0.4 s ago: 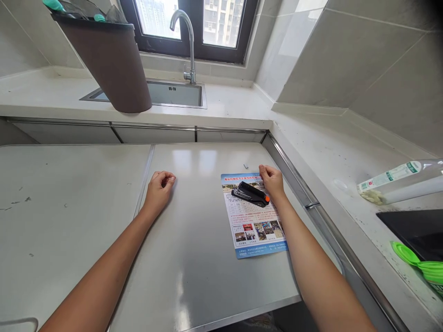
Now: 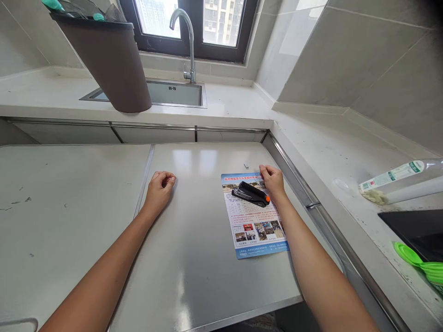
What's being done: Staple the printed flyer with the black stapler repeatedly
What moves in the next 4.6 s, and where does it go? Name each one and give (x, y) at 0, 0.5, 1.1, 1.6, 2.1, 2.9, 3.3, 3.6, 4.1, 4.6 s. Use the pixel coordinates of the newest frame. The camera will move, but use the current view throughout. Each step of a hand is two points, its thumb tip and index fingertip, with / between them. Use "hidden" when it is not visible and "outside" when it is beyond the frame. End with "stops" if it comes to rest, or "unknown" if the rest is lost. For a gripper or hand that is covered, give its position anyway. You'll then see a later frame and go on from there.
printed flyer with blue borders: (253, 215) (253, 215) (253, 215) (253, 215) (253, 215) (253, 215) (244, 214) (215, 221) (173, 227) (174, 227)
black stapler with orange button: (251, 195) (251, 195) (251, 195) (251, 195) (251, 195) (251, 195) (242, 194) (211, 199) (169, 203) (169, 204)
left hand: (174, 178)/(176, 180) (174, 178)/(176, 180) (174, 179)/(176, 180) (174, 179)/(176, 180) (174, 179)/(176, 180) (173, 178)/(175, 180) (161, 173)/(161, 174) (110, 175)/(110, 184) (100, 172)/(104, 185) (105, 172)/(108, 185)
right hand: (260, 165)/(263, 177) (258, 166)/(263, 178) (257, 167)/(262, 178) (254, 169)/(259, 178) (250, 173)/(252, 176) (246, 176)/(242, 167) (239, 175)/(235, 167) (214, 180)/(206, 168) (178, 189)/(165, 174) (181, 188)/(165, 173)

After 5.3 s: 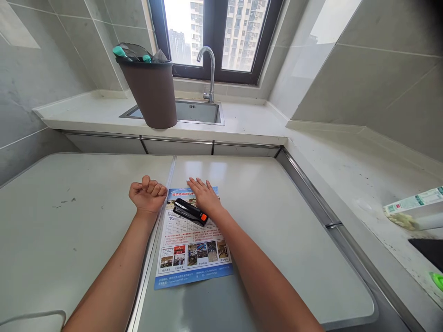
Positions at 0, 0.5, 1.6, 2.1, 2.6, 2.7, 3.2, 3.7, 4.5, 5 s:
right hand: (201, 198)/(186, 182) (200, 198)/(186, 183) (214, 182)/(210, 180) (261, 186)/(259, 188) (268, 184)/(274, 193) (259, 189)/(268, 198) (255, 193)/(267, 198) (254, 193)/(267, 198) (253, 193)/(266, 199) (245, 195)/(257, 201)

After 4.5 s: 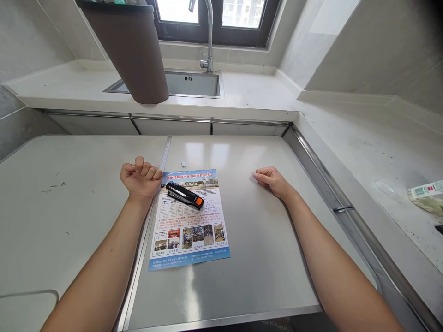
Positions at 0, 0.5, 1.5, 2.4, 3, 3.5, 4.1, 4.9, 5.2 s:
printed flyer with blue borders: (189, 217) (189, 217) (202, 216) (223, 215) (229, 217) stops
black stapler with orange button: (185, 196) (185, 196) (195, 193) (217, 193) (223, 190) (225, 190) stops
left hand: (136, 160)/(136, 173) (137, 161)/(137, 173) (141, 162)/(139, 174) (190, 185)/(185, 191) (206, 194)/(208, 187) stops
right hand: (254, 175)/(268, 181) (244, 178)/(258, 184) (197, 201)/(189, 188) (219, 200)/(213, 188) (227, 194)/(221, 186) (228, 193)/(223, 183) unknown

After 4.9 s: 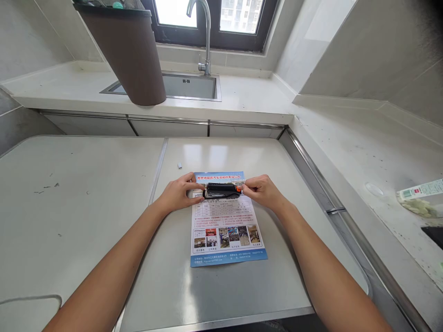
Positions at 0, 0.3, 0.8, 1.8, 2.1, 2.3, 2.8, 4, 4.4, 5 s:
black stapler with orange button: (223, 191) (223, 190) (221, 191) (220, 190) (218, 192) (219, 192) (236, 178) (230, 193) stops
small strip of staples: hidden hidden hidden hidden hidden hidden (191, 176) hidden hidden (260, 156)
left hand: (203, 198)/(204, 191) (202, 198)/(204, 191) (203, 198)/(204, 190) (186, 168)/(208, 184) (187, 169)/(206, 184) (187, 169)/(205, 182) (190, 178)/(196, 170) (199, 203)/(204, 185) (201, 205)/(206, 188) (179, 167)/(180, 172)
right hand: (244, 186)/(260, 191) (243, 188)/(261, 192) (221, 197)/(222, 184) (226, 199)/(214, 198) (225, 201)/(211, 202) (224, 201)/(211, 200) (242, 183)/(236, 175) (221, 210)/(204, 210) (220, 209)/(200, 211) (261, 172)/(254, 159)

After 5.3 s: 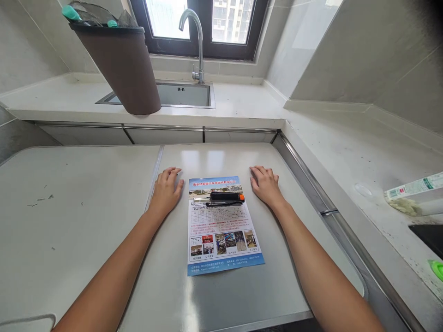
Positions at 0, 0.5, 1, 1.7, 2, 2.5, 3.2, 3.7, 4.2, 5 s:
small strip of staples: hidden hidden hidden (191, 180) (197, 188) (195, 188) hidden hidden hidden hidden
left hand: (182, 180)/(181, 172) (178, 182)/(184, 178) (174, 182)/(182, 180) (188, 184)/(191, 182) (198, 192)/(197, 186) (199, 193)/(198, 185) (201, 197)/(201, 190) (202, 203)/(205, 198) (204, 204)/(205, 197) (199, 202)/(200, 197)
right hand: (254, 178)/(249, 169) (253, 178)/(249, 169) (253, 177)/(249, 171) (254, 175)/(249, 172) (242, 180)/(237, 180) (244, 179)/(238, 179) (242, 180)/(237, 181) (241, 181)/(237, 182) (241, 180)/(236, 181) (222, 207)/(218, 197)

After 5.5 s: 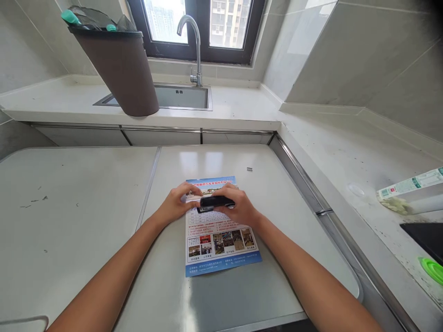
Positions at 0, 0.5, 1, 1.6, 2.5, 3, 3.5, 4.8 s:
printed flyer with blue borders: (217, 225) (211, 225) (202, 221) (202, 224) (203, 223) (203, 223) (203, 225) (242, 227)
black stapler with orange button: (216, 203) (249, 174) (241, 181) (234, 191) (230, 191) (235, 190) (240, 184) (239, 204)
left hand: (199, 199)/(200, 196) (189, 190)/(195, 188) (177, 182)/(185, 181) (179, 183)/(187, 182) (178, 184)/(187, 183) (178, 184)/(187, 183) (179, 185)/(190, 184) (174, 183)/(180, 179)
right hand: (215, 207)/(213, 197) (248, 176)/(250, 170) (242, 184)/(239, 175) (230, 193)/(222, 184) (228, 194)/(219, 188) (230, 195)/(219, 193) (245, 188)/(235, 180) (241, 208)/(238, 202)

